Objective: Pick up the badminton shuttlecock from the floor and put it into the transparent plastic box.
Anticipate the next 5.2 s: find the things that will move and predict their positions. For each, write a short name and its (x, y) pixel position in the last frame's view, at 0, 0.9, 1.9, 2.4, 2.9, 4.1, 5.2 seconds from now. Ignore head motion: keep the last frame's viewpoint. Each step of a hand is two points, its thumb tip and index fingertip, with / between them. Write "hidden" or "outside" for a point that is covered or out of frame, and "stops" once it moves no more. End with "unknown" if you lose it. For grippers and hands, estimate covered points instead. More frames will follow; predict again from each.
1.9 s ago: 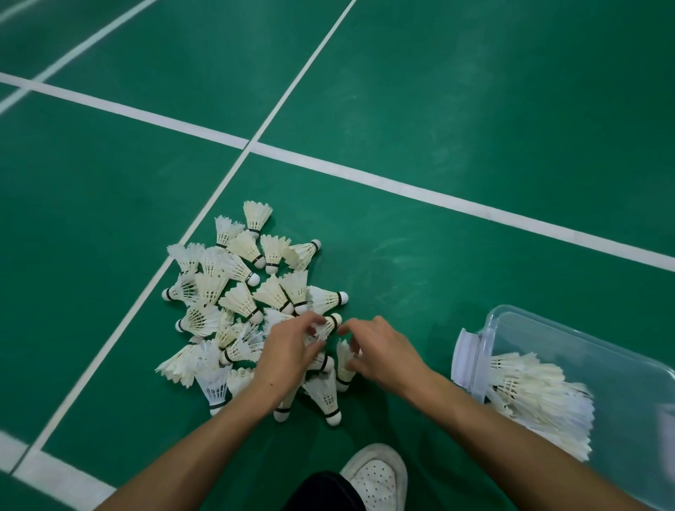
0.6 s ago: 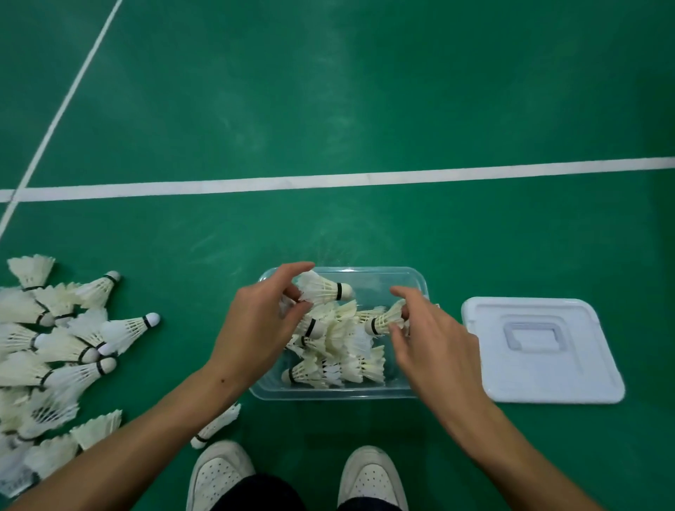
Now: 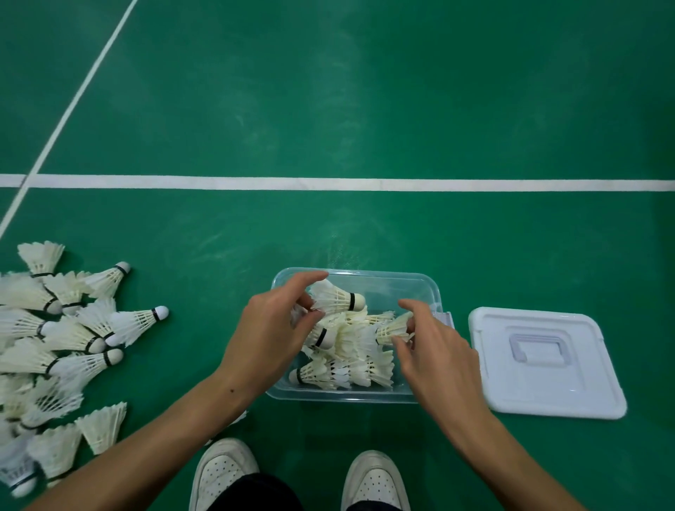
white feather shuttlecock: (335, 298) (364, 318) (411, 324) (380, 327) (387, 335) hidden hidden
white feather shuttlecock: (317, 335) (335, 325) (352, 359) (347, 361) (348, 329) (308, 368) hidden
left hand: (322, 316)/(326, 274) (353, 310)/(362, 310) (387, 343)/(389, 306) (383, 340)/(384, 306) (402, 275)/(397, 261) (327, 247)/(325, 239) (82, 415)/(69, 398)
right hand: (395, 333)/(403, 297) (383, 324)/(382, 275) (404, 326)/(415, 288) (388, 337)/(386, 299) (397, 315)/(394, 283) (325, 383)/(322, 378) (185, 412)/(188, 374)

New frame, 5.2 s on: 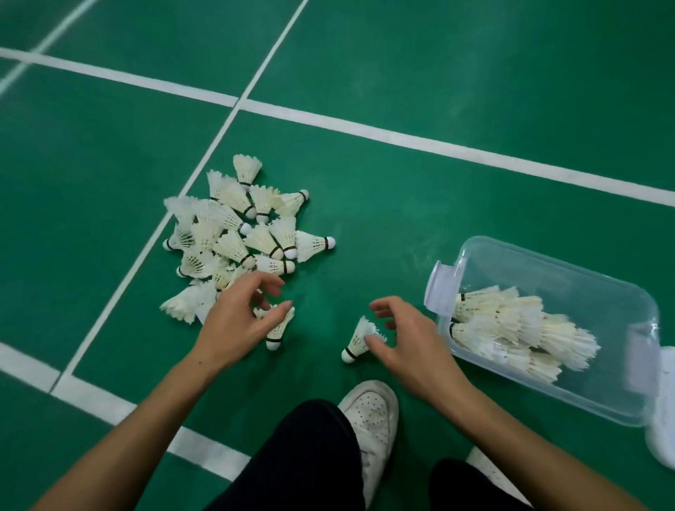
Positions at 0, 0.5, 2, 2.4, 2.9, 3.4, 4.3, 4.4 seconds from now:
white feather shuttlecock: (362, 339) (358, 342) (541, 298) (510, 344) (473, 335) hidden hidden hidden
white feather shuttlecock: (278, 328) (278, 328) (539, 279) (560, 274) (551, 292) (583, 316) (509, 338) (500, 337)
white feather shuttlecock: hidden (246, 327) (438, 305) (467, 306) (456, 312) (479, 304) (518, 267) (520, 271)
left hand: (289, 303)/(283, 286) (256, 334)/(263, 297) (496, 288)/(469, 274) (518, 286)/(493, 275) (514, 295)/(492, 290) (571, 304)/(557, 295) (511, 290)/(501, 288) (512, 295)/(500, 292)
right hand: (367, 332)/(371, 302) (362, 344)/(354, 307) (573, 312)/(605, 273) (523, 349)/(535, 310) (483, 350)/(491, 307) (547, 321)/(553, 291) (491, 350)/(506, 346) (483, 354)/(498, 349)

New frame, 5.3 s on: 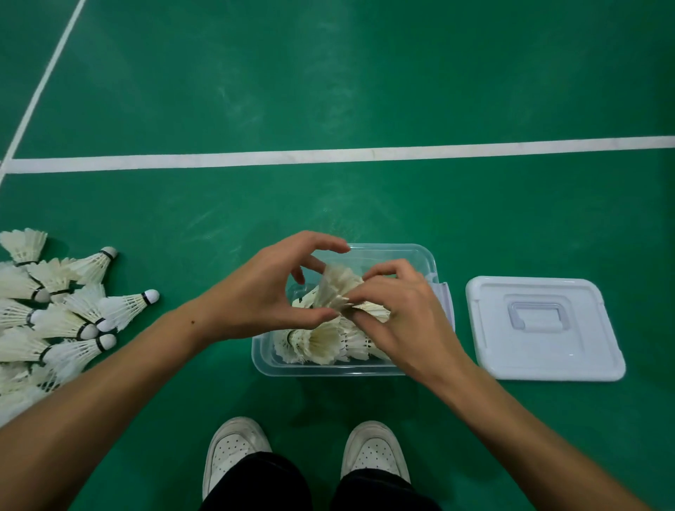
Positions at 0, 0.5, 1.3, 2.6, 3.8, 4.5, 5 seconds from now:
white feather shuttlecock: (337, 288) (342, 339) (344, 343) hidden hidden (342, 343) (342, 343)
white feather shuttlecock: (128, 308) (128, 308) (128, 308) (95, 317) (149, 292) (255, 249) (397, 301)
white feather shuttlecock: (80, 353) (80, 353) (80, 353) (80, 353) (91, 335) (186, 262) (298, 273)
white feather shuttlecock: hidden hidden hidden outside (54, 382) (146, 317) (254, 318)
left hand: (335, 312)/(344, 248) (317, 355)/(315, 312) (323, 358)/(322, 320) (23, 414)/outside (73, 354)/(77, 337) (156, 291)/(151, 278) (265, 293)/(263, 286)
right hand: (348, 312)/(346, 298) (359, 346)/(364, 350) (362, 352)/(372, 340) (89, 346)/(79, 315) (155, 288)/(159, 288) (270, 241)/(271, 229) (416, 304)/(420, 304)

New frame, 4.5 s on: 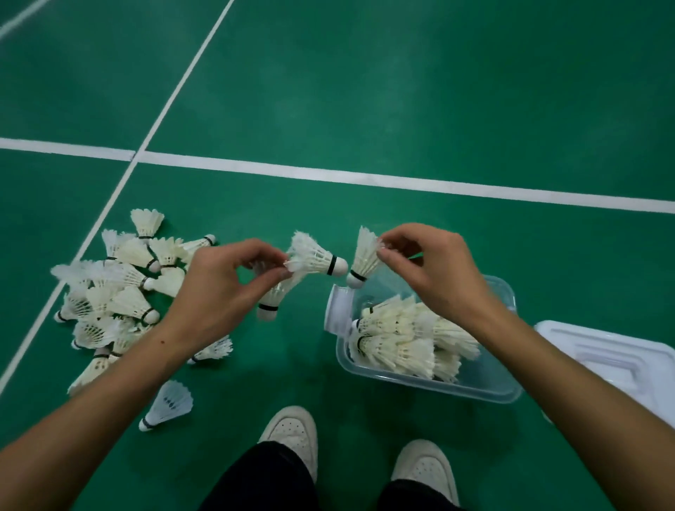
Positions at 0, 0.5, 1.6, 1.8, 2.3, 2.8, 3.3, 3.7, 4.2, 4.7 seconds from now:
white feather shuttlecock: (365, 256) (487, 325) (439, 355) (438, 355) (438, 355) (438, 355) hidden hidden hidden hidden
white feather shuttlecock: (314, 257) (403, 283) (415, 305) (433, 313) (458, 311) (491, 347) (447, 347) (451, 355) (451, 355) hidden
white feather shuttlecock: (275, 297) (360, 315) (359, 310) (370, 305) (397, 292) (393, 312) (397, 310) (407, 321) (448, 317) (503, 345)
left hand: (285, 277)/(283, 266) (369, 295)/(370, 289) (390, 308)/(385, 306) (408, 307)/(410, 306) (421, 298)/(428, 273) (409, 326)/(412, 298) (411, 325)/(413, 293) (422, 335)/(429, 297) (454, 322)/(465, 268) (448, 363)/(454, 324)
right hand: (380, 252)/(380, 242) (502, 332)/(508, 332) (453, 363)/(458, 333) (463, 334)/(462, 296) (462, 328)/(459, 282) (492, 366)/(485, 314) (447, 365)/(445, 317) (467, 375)/(463, 324) (461, 331)/(462, 281) (510, 360)/(509, 313)

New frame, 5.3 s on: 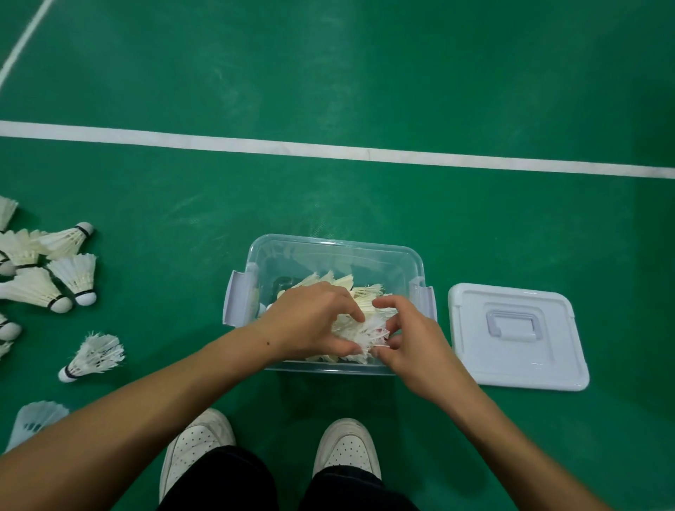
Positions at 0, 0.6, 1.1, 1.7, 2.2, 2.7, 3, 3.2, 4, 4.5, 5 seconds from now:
frayed white feather shuttlecock: (93, 356) (93, 356) (93, 356) (93, 356) (74, 358) (76, 355) (75, 353) (81, 340) (303, 270) (281, 276) (280, 278)
bluish-white nylon shuttlecock: (37, 421) (37, 421) (37, 421) (37, 421) (9, 429) outside outside outside (180, 253) (186, 275) (205, 279)
white feather shuttlecock: outside outside outside outside outside outside outside outside (179, 207) (189, 231) (225, 245)
left hand: (363, 347)/(366, 315) (366, 347)/(365, 298) (200, 303)/(172, 252) outside (23, 438)/outside outside outside outside (185, 242)/(160, 227) (195, 270)/(173, 250) (215, 283)/(203, 261)
right hand: (375, 346)/(374, 302) (385, 333)/(391, 282) (245, 306)/(252, 249) (52, 362)/(49, 312) (71, 363)/(57, 322) (75, 356)/(59, 320) (75, 355)/(60, 317) (87, 346)/(74, 304) (310, 276)/(321, 247) (293, 276)/(298, 261) (297, 275)/(310, 260)

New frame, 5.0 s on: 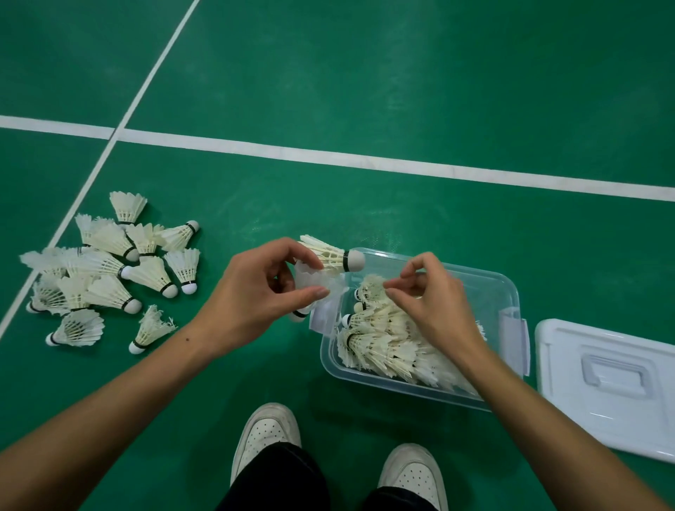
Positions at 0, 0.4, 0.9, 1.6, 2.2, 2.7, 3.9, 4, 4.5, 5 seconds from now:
bluish-white nylon shuttlecock: (314, 287) (353, 307) (363, 293) (335, 287) (376, 285) (413, 284) (413, 292) stops
white feather shuttlecock: (332, 256) (393, 293) (418, 296) (385, 290) (404, 292) hidden hidden hidden hidden hidden
left hand: (324, 292)/(315, 271) (374, 309)/(371, 294) (367, 285)/(363, 276) (334, 276)/(329, 269) (386, 283)/(384, 261) (424, 277)/(413, 248) (403, 305)/(390, 262) (394, 289)/(378, 252) (211, 291)/(190, 260) (159, 333)/(128, 294)
right hand: (387, 290)/(402, 278) (403, 271)/(392, 252) (441, 290)/(436, 282) (382, 298)/(407, 312) (413, 307)/(418, 282) (430, 303)/(437, 275) (412, 314)/(429, 290) (417, 302)/(436, 282) (263, 280)/(275, 254) (176, 281)/(178, 257)

